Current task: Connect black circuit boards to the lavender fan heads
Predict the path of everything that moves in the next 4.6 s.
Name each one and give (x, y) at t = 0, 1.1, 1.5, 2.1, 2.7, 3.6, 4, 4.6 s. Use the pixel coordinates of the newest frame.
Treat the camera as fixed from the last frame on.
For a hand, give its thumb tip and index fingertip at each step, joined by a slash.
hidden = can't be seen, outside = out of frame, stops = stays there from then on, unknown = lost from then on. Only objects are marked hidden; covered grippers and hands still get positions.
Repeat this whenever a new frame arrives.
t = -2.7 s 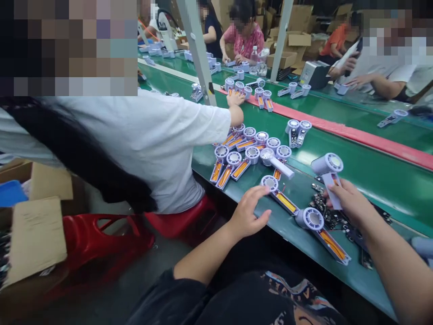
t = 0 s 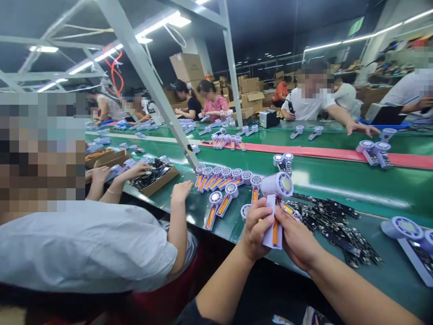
lavender fan with orange battery: (275, 204) (273, 224) (260, 254) (263, 232) (256, 230) stops
lavender fan with orange battery: (256, 187) (256, 187) (256, 187) (256, 187) (254, 179) (295, 229) (293, 231) (238, 249)
left hand: (271, 230)/(268, 222) (261, 222)/(259, 198) (238, 242)/(234, 214) (251, 205)/(259, 191) (248, 172)/(257, 166) (282, 226)/(294, 207) (283, 230)/(295, 208) (228, 253)/(231, 230)
right hand: (273, 206)/(260, 205) (274, 236)/(268, 239) (272, 268)/(267, 258) (274, 259)/(268, 247) (285, 260)/(276, 249) (299, 238)/(291, 243) (300, 244)/(288, 241) (297, 277)/(286, 255)

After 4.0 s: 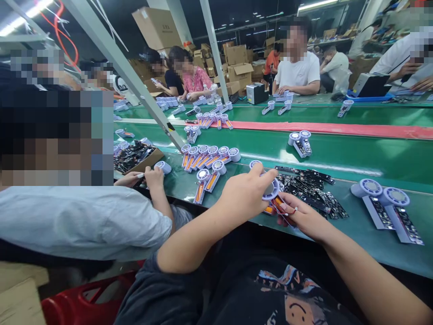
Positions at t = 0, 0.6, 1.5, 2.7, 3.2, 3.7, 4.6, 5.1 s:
lavender fan with orange battery: (272, 194) (226, 216) (259, 195) (253, 195) stops
lavender fan with orange battery: (216, 173) (216, 173) (216, 173) (212, 183) hidden hidden (234, 169) (234, 169)
lavender fan with orange battery: (202, 182) (202, 182) (202, 182) (202, 182) (202, 182) (202, 182) (218, 175) (204, 179)
left hand: (262, 194)/(273, 174) (217, 219)/(219, 201) (198, 198)/(198, 196) (203, 191)/(213, 193) unknown
right hand: (275, 202)/(268, 203) (276, 231)/(268, 216) (253, 227)/(247, 215) (256, 227)/(250, 216) (260, 226)/(255, 215) (266, 221)/(259, 210) (268, 226)/(262, 216) (271, 228)/(265, 217)

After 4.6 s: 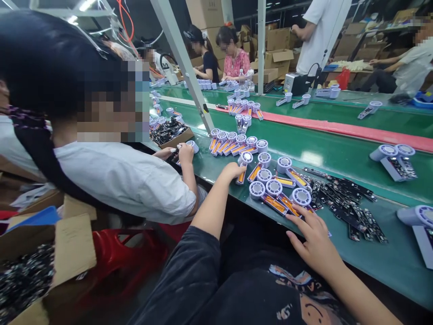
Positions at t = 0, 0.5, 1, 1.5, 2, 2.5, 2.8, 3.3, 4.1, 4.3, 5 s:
lavender fan with orange battery: (263, 195) (263, 195) (263, 195) (268, 199) (238, 184) (237, 178) stops
lavender fan with yellow battery: (273, 179) (273, 179) (273, 179) (273, 179) (273, 179) (273, 179) (270, 178) (279, 190) (270, 180) (272, 176) (270, 180)
lavender fan with orange battery: (304, 202) (304, 202) (304, 202) (301, 203) (265, 205) (259, 196) (257, 179) stops
lavender fan with yellow battery: (290, 171) (290, 171) (290, 171) (290, 171) (290, 171) (290, 171) (290, 171) (290, 171) (291, 169) (300, 211) (324, 211)
lavender fan with orange battery: (280, 194) (280, 194) (280, 194) (280, 194) (254, 193) (251, 180) (250, 171) stops
lavender fan with orange battery: (244, 165) (238, 167) (233, 172) (235, 165) stops
left hand: (246, 166)/(243, 166) (243, 170)/(242, 174) (237, 179)/(232, 174) (261, 199)/(265, 182) (247, 207)/(255, 201) (252, 214)/(260, 196) (255, 212)/(261, 196) (260, 201)/(261, 188) (268, 201)/(277, 196) (279, 208)/(292, 201) (317, 230)/(323, 220)
right hand: (290, 229)/(286, 217) (294, 232)/(289, 219) (301, 226)/(300, 212) (304, 223)/(297, 209) (268, 238)/(259, 219) (261, 225)/(253, 207) (274, 192)/(272, 184) (281, 204)/(282, 191) (299, 184)/(300, 180) (313, 220)/(310, 212) (356, 234)/(351, 237)

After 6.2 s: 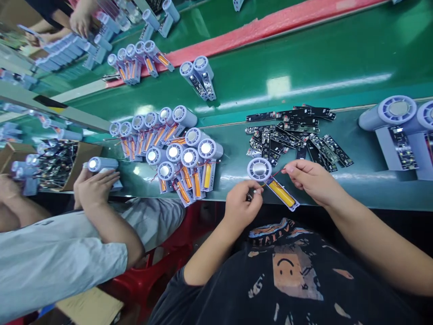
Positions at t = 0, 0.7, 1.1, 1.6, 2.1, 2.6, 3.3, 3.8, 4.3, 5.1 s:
lavender fan with yellow battery: (269, 180) (266, 181) (261, 177) (263, 183) (258, 183) (257, 183) (258, 180) (256, 181) (258, 179) (254, 186)
narrow black circuit board: hidden hidden hidden hidden (233, 207) (242, 200) (241, 201) (240, 202) (240, 201) (222, 197)
left hand: (259, 189)/(262, 191) (255, 190)/(261, 187) (267, 190)/(271, 184) (261, 182)/(259, 187) (250, 200)/(245, 196) (260, 198)/(258, 196) (251, 196)/(254, 197) (249, 199)/(252, 199) (248, 199)/(251, 199) (226, 195)/(214, 183)
right hand: (281, 168)/(282, 174) (277, 178)/(269, 171) (271, 191)/(260, 185) (275, 195)/(264, 196) (260, 194)/(257, 198) (260, 201)/(250, 197) (266, 203)/(274, 208) (258, 198)/(257, 199) (250, 199)/(255, 200) (257, 195)/(255, 198)

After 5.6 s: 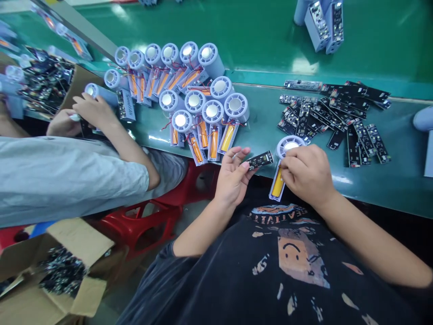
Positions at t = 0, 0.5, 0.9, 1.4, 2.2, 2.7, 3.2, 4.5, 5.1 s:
lavender fan with yellow battery: (286, 161) (283, 147) (282, 151) (280, 151) (283, 152) (283, 151) (281, 147) stops
narrow black circuit board: (258, 162) (275, 161) (257, 188) (238, 177) (251, 144) (255, 152) (257, 158) (262, 153) (258, 176)
left hand: (250, 162)/(239, 154) (277, 169)/(273, 167) (270, 160)/(274, 160) (247, 161)/(247, 147) (250, 162)/(263, 162) (253, 156)/(257, 149) (262, 157)/(267, 152) (256, 157)/(265, 156) (266, 156)/(267, 164)
right hand: (285, 161)/(281, 168) (286, 151)/(279, 155) (279, 163)/(282, 163) (272, 154)/(270, 158) (278, 153)/(275, 159) (280, 154)/(277, 160) (275, 151)/(274, 160) (280, 152)/(280, 141) (275, 157)/(272, 160)

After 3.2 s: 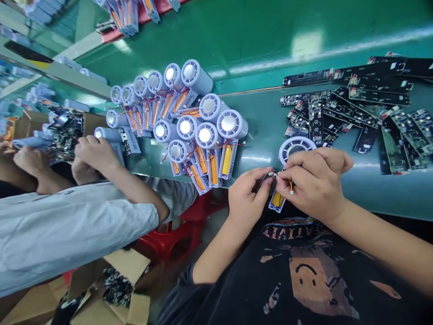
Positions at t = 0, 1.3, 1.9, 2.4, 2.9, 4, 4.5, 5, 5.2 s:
narrow black circuit board: (264, 180) (268, 175) (268, 208) (267, 205) (266, 198) (266, 197) (272, 193) (269, 196) (269, 197)
left hand: (269, 178)/(275, 172) (262, 180)/(272, 180) (274, 180)/(276, 189) (277, 183)/(278, 186) (276, 181)/(269, 175) (271, 177)/(271, 173) (286, 194)/(283, 191) (278, 185)/(276, 187) (281, 189)/(275, 181)
right hand: (284, 170)/(284, 182) (290, 177)/(287, 164) (284, 183)/(281, 187) (284, 184)/(278, 183) (284, 176)/(288, 184) (294, 186)/(286, 188) (285, 181)/(282, 184) (284, 182)/(278, 184) (285, 180)/(283, 185)

